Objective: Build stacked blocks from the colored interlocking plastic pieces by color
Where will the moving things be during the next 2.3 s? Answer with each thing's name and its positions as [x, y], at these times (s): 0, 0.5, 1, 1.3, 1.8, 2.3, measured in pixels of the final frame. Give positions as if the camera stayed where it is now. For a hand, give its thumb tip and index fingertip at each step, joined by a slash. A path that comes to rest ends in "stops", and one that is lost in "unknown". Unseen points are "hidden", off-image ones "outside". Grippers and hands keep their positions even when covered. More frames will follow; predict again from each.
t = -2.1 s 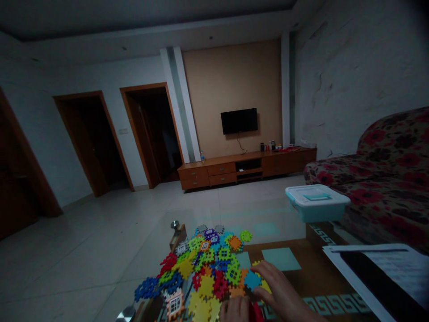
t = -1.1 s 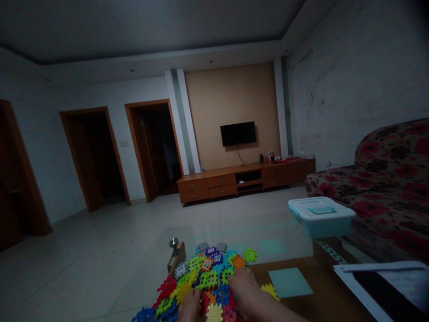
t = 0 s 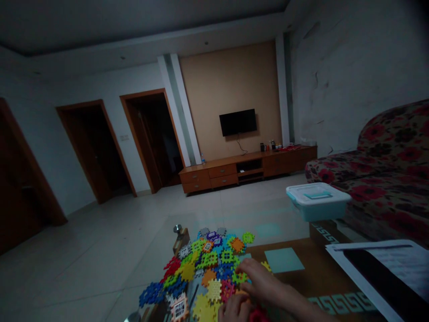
stack of red pieces: [258, 316] [258, 316] [258, 316] [258, 316] outside outside
red window piece: [173, 265] [172, 265] [174, 264] [161, 256] [227, 299] [230, 301]
red window piece: [228, 291] [225, 289] [223, 287] [248, 279] hidden hidden
right hand: [245, 291]/[236, 278] [226, 300]/[220, 293] [232, 289]/[226, 280] [255, 294]/[246, 278] outside/[256, 321] outside/[243, 312]

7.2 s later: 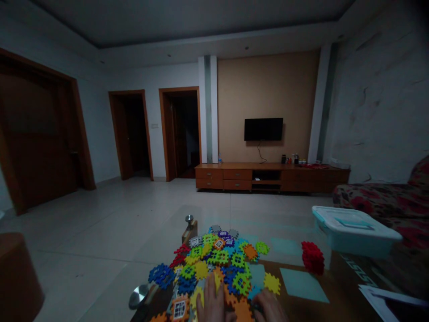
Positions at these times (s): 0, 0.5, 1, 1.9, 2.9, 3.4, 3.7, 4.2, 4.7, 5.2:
yellow plastic piece: [271, 284] [271, 284] [272, 282] outside hidden hidden hidden hidden hidden hidden
yellow plastic piece: hidden [215, 309] outside hidden hidden hidden hidden hidden hidden hidden
yellow plastic piece: hidden hidden hidden hidden [267, 306] [276, 286] [279, 294] [285, 312] hidden hidden
yellow plastic piece: hidden hidden [214, 312] [218, 309] [225, 311] [225, 310] outside hidden hidden hidden
left hand: [220, 316]/[221, 286] outside/[209, 295] outside/[249, 298] [214, 317]/[215, 302] outside/[219, 298] outside/[217, 292] outside/[247, 298] outside outside/[255, 302] outside/[254, 302]

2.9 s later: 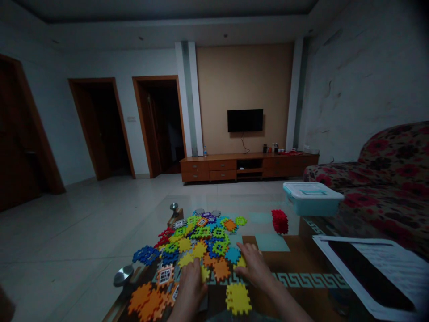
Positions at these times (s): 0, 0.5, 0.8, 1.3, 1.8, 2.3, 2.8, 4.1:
yellow plastic piece: [241, 264] [249, 247] [250, 252] [254, 263] hidden hidden hidden hidden
yellow plastic piece: [204, 273] [204, 272] [229, 278] hidden hidden hidden hidden hidden
yellow plastic piece: [199, 250] [199, 250] [199, 250] [199, 250] [199, 250] [199, 250] [199, 250] [218, 270]
left hand: [198, 286]/[200, 265] [197, 285]/[198, 261] [223, 295]/[224, 259] outside/[241, 275] outside/[231, 262] outside/[230, 262] [212, 277]/[211, 254] [218, 280]/[219, 261]
right hand: [239, 270]/[237, 245] [250, 256]/[245, 247] unknown

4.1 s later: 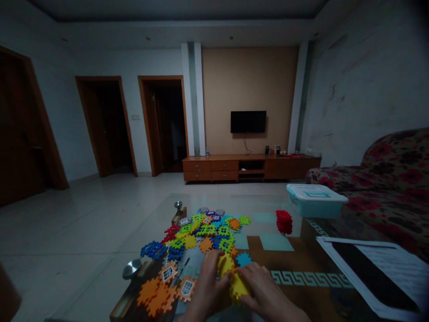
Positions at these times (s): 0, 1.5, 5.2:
stack of yellow pieces: [239, 286] [242, 286] [238, 274]
yellow plastic piece: [190, 241] [190, 241] [246, 237]
left hand: [225, 275]/[226, 257] [236, 311]/[243, 275] [233, 291]/[234, 262]

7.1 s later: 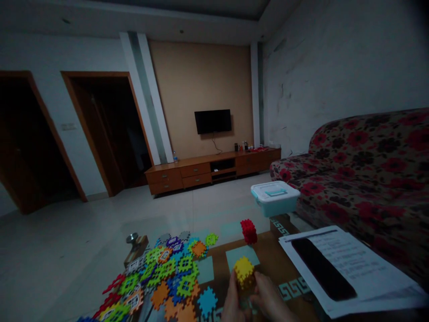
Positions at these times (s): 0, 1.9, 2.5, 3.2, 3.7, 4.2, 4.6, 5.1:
stack of yellow pieces: [244, 271] [260, 254] stops
stack of orange pieces: hidden [196, 312] outside outside outside outside stops
orange plastic piece: [160, 294] [160, 294] [160, 294] [157, 316] hidden hidden hidden hidden
orange plastic piece: hidden hidden [193, 303] [192, 306] [208, 304] hidden hidden hidden
left hand: [249, 320]/[238, 269] outside outside/[161, 300] outside outside outside outside outside
right hand: [255, 302]/[248, 287] outside/[194, 314] outside [196, 307]/[193, 292] [217, 315]/[204, 285] outside outside outside

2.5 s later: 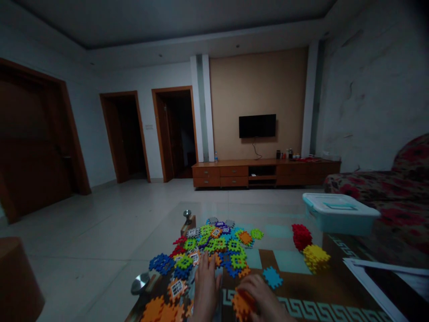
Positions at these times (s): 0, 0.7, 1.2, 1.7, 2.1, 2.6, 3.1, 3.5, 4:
orange plastic piece: [216, 260] [214, 269] hidden hidden hidden hidden hidden hidden hidden
orange plastic piece: [244, 272] [242, 275] [259, 279] hidden hidden hidden hidden hidden hidden
bunch of orange pieces: [161, 312] [161, 312] [161, 312] [175, 314] [168, 315] [186, 307] [203, 303] [210, 301] [225, 287]
left hand: [213, 278]/[215, 260] [210, 279]/[213, 273] outside/[245, 299] outside/[174, 294] outside/[162, 302] [180, 321]/[182, 308] [201, 315]/[197, 292] [211, 321]/[211, 290] [227, 303]/[222, 274]
right hand: [254, 318]/[238, 295] [245, 278]/[241, 265] [268, 293]/[253, 263] [252, 315]/[230, 289] outside outside/[186, 310] [256, 302]/[234, 269] [253, 306]/[232, 281] [253, 290]/[233, 257]

